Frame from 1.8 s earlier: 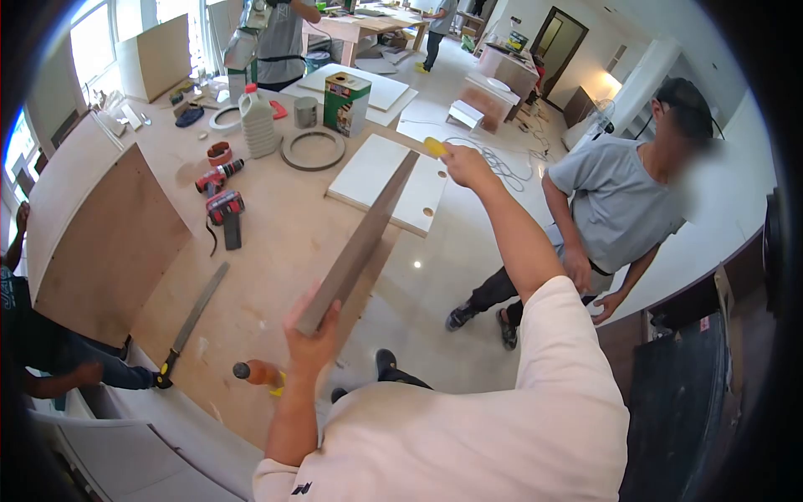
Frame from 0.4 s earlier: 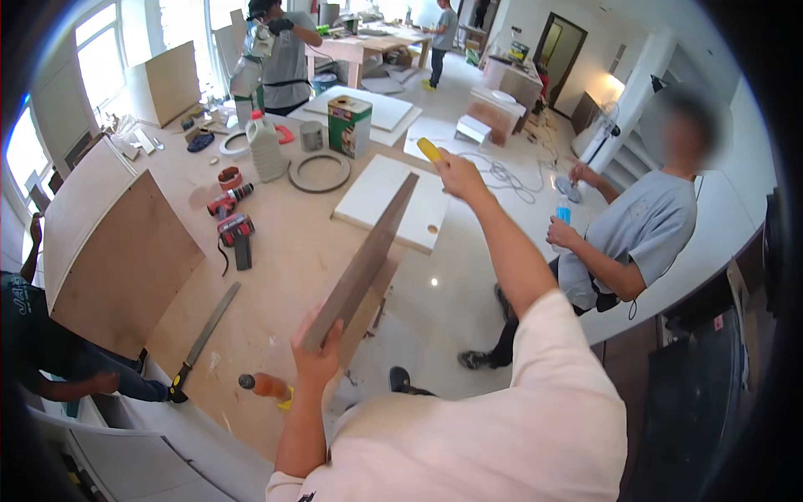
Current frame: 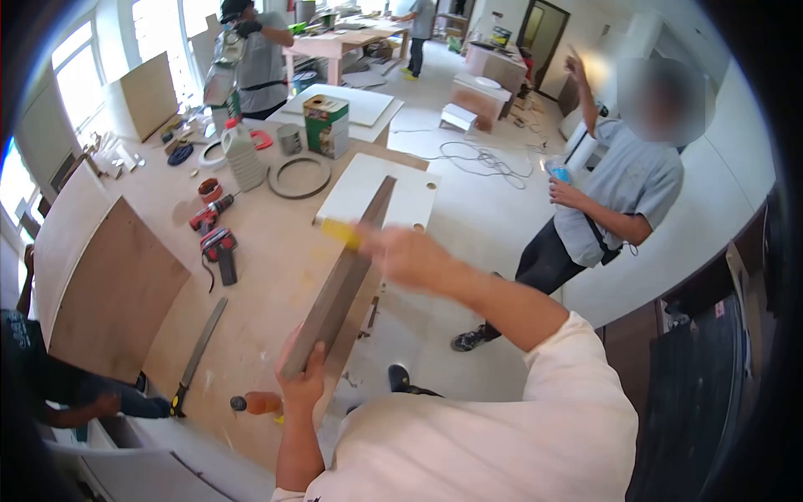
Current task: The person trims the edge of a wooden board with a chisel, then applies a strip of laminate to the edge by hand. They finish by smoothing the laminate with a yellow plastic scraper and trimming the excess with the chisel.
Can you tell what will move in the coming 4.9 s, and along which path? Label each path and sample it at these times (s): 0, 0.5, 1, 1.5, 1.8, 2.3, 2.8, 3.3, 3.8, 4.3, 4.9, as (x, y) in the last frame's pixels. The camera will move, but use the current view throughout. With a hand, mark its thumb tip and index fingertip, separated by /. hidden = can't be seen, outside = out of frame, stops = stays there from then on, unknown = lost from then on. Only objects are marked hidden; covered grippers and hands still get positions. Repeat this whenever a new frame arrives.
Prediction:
brown and white laminated board: (344, 279) (347, 272) (341, 278) (345, 275) (345, 274) (342, 279) (344, 280) (336, 275) (326, 287) (333, 280) (334, 291)
yellow-handled chisel: (370, 242) (747, 252) (447, 251) (439, 194) (702, 318) (389, 225) (406, 196) (337, 315) (316, 340) (315, 342) (365, 241)

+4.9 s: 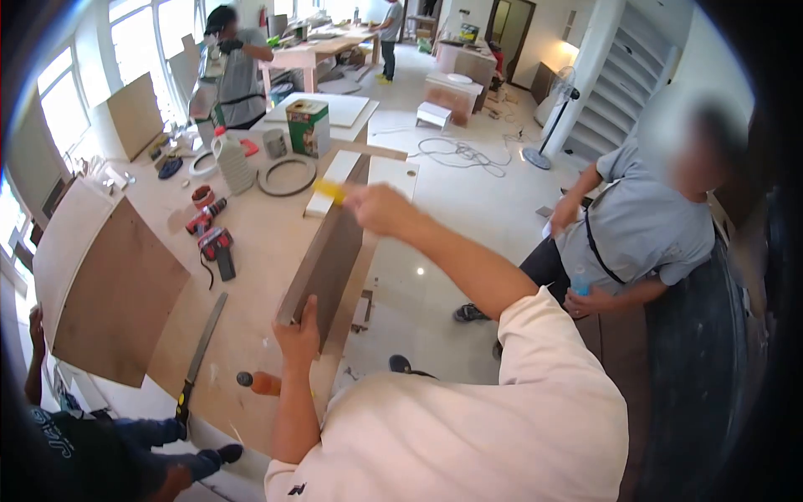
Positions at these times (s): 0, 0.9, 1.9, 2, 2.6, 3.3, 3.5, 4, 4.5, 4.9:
brown and white laminated board: (329, 251) (341, 252) (349, 252) (350, 252) (334, 257) (337, 241) (339, 237) (325, 250) (326, 249) (325, 243)
yellow-handled chisel: (353, 201) (358, 184) (646, 200) (532, 166) (348, 205) (371, 167) (385, 148) (356, 184) (312, 310) (308, 297)
right hand: (339, 225)/(330, 212) (352, 194)/(348, 184) (666, 211)/(627, 166) (533, 183)/(502, 157) (347, 223)/(335, 204) (368, 170)/(362, 167) (381, 148)/(376, 147) (351, 187)/(346, 177) (318, 321)/(294, 295) (314, 308)/(290, 280)

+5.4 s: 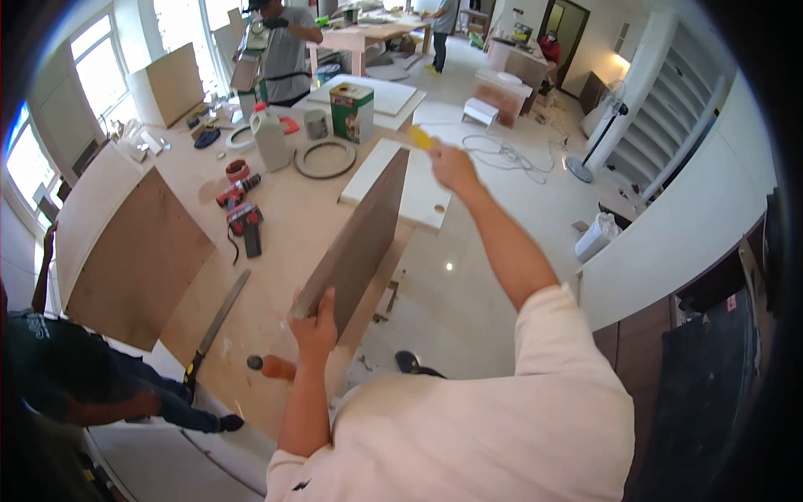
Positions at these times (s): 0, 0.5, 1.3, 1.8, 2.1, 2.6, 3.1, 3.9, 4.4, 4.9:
brown and white laminated board: (361, 241) (354, 239) (366, 234) (363, 237) (367, 224) (363, 237) (365, 236) (368, 236) (366, 233) (361, 243)
yellow-handled chisel: (437, 151) (436, 153) (342, 288) (428, 145) (368, 245) (403, 184) (456, 149) (422, 100) (417, 97) (413, 118)
right hand: (426, 152)/(424, 146) (430, 155)/(432, 154) (340, 299)/(324, 277) (422, 151)/(416, 149) (373, 249)/(354, 230) (403, 189)/(394, 170) (463, 134)/(451, 121) (407, 110)/(411, 115) (402, 108)/(405, 112) (398, 131)/(398, 134)

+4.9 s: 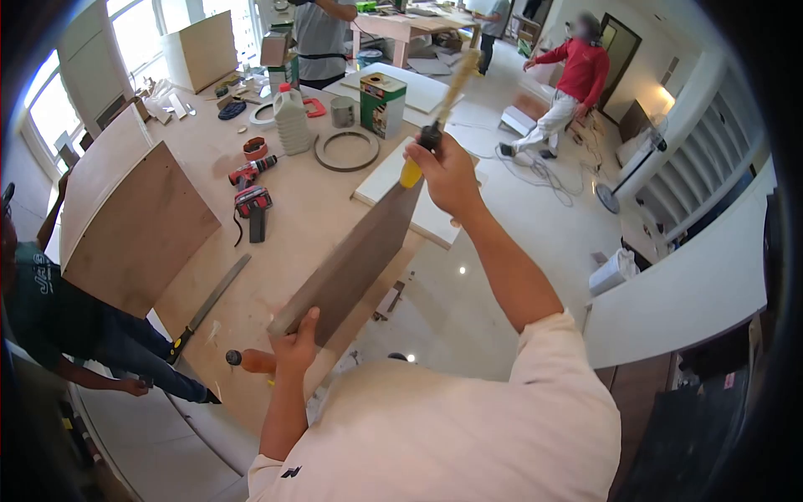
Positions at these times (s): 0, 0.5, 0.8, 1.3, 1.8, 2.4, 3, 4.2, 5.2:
brown and white laminated board: (355, 261) (341, 277) (328, 285) (320, 302) (313, 313) (309, 307) (350, 248) (337, 257) (364, 250)
yellow-handled chisel: (433, 131) (376, 166) (362, 184) (265, 273) (254, 296) (244, 267) (251, 266) (257, 273) (365, 155)
left hand: (313, 310)/(305, 302) (318, 312)/(308, 298) (313, 311)/(304, 298) (307, 312)/(302, 299) (300, 314)/(300, 298) (302, 314)/(303, 303) (308, 313)/(306, 299) (283, 320)/(252, 300) (343, 265)/(333, 223)
right hand: (413, 145)/(414, 146) (362, 186)/(367, 176) (335, 210)/(339, 196) (254, 301)/(254, 279) (245, 326)/(244, 306) (240, 304)/(236, 283) (249, 308)/(247, 288) (254, 305)/(252, 290) (357, 180)/(364, 173)

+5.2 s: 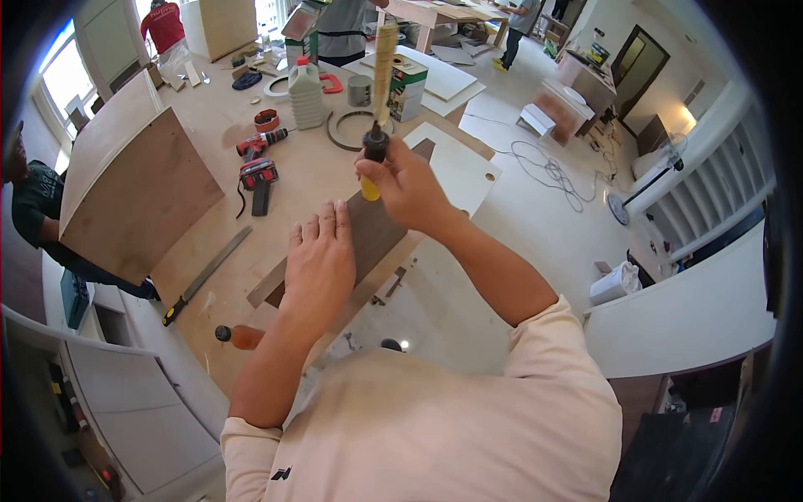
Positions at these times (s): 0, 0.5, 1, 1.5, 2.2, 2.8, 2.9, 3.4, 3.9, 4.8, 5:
brown and white laminated board: (366, 235) (380, 211) (349, 236) (310, 271) (318, 270) (355, 246) (354, 248) (360, 239) (339, 246) (361, 233) (353, 242)
yellow-handled chisel: (376, 134) (443, 89) (414, 107) (304, 186) (310, 198) (503, 175) (506, 182) (499, 197) (352, 279) (302, 312) (398, 196)
left hand: (343, 249)/(336, 204) (366, 229)/(363, 184) (291, 282)/(305, 239) (276, 303)/(254, 271) (294, 311)/(253, 274) (312, 315)/(303, 304) (308, 310)/(299, 303) (306, 292)/(293, 283) (304, 285)/(296, 273) (311, 293)/(304, 282) (311, 294)/(304, 281)
right hand: (365, 160)/(373, 154) (428, 102)/(432, 99) (390, 135)/(390, 125) (292, 221)/(290, 204) (274, 241)/(276, 212) (479, 181)/(486, 172) (490, 190)/(493, 185) (506, 203)/(497, 187) (358, 292)/(328, 243) (320, 334)/(280, 306) (404, 211)/(388, 188)

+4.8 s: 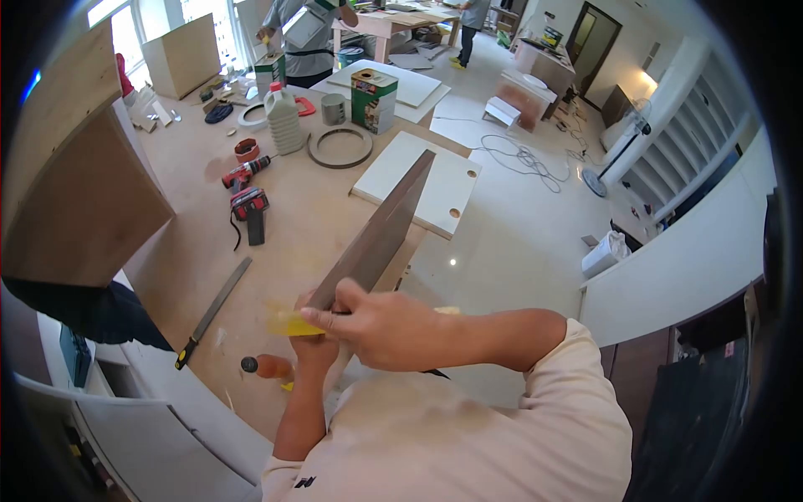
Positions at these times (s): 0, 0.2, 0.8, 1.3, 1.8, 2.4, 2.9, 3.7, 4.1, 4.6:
brown and white laminated board: (376, 241) (371, 251) (361, 278) (370, 257) (395, 278) (377, 220) (339, 234) (357, 245) (366, 246) (350, 265)
yellow-handled chisel: (341, 321) (403, 202) (446, 139) (443, 179) (440, 214) (428, 154) (407, 181) (424, 200) (467, 174) (386, 236)
left hand: (338, 306)/(329, 297) (339, 306)/(329, 295) (347, 314)/(334, 300) (341, 333)/(323, 326) (359, 352)/(345, 342) (338, 315)/(288, 301) (318, 320)/(296, 313) (327, 316)/(300, 310) (328, 308)/(305, 295) (333, 308)/(324, 295)
right hand: (362, 339)/(319, 320) (412, 215)/(393, 196) (447, 147)/(443, 141) (423, 182)/(422, 194) (424, 210)/(426, 214) (423, 164)/(416, 157) (396, 190)/(398, 179) (411, 205)/(413, 196) (456, 180)/(451, 161) (380, 245)/(365, 209)

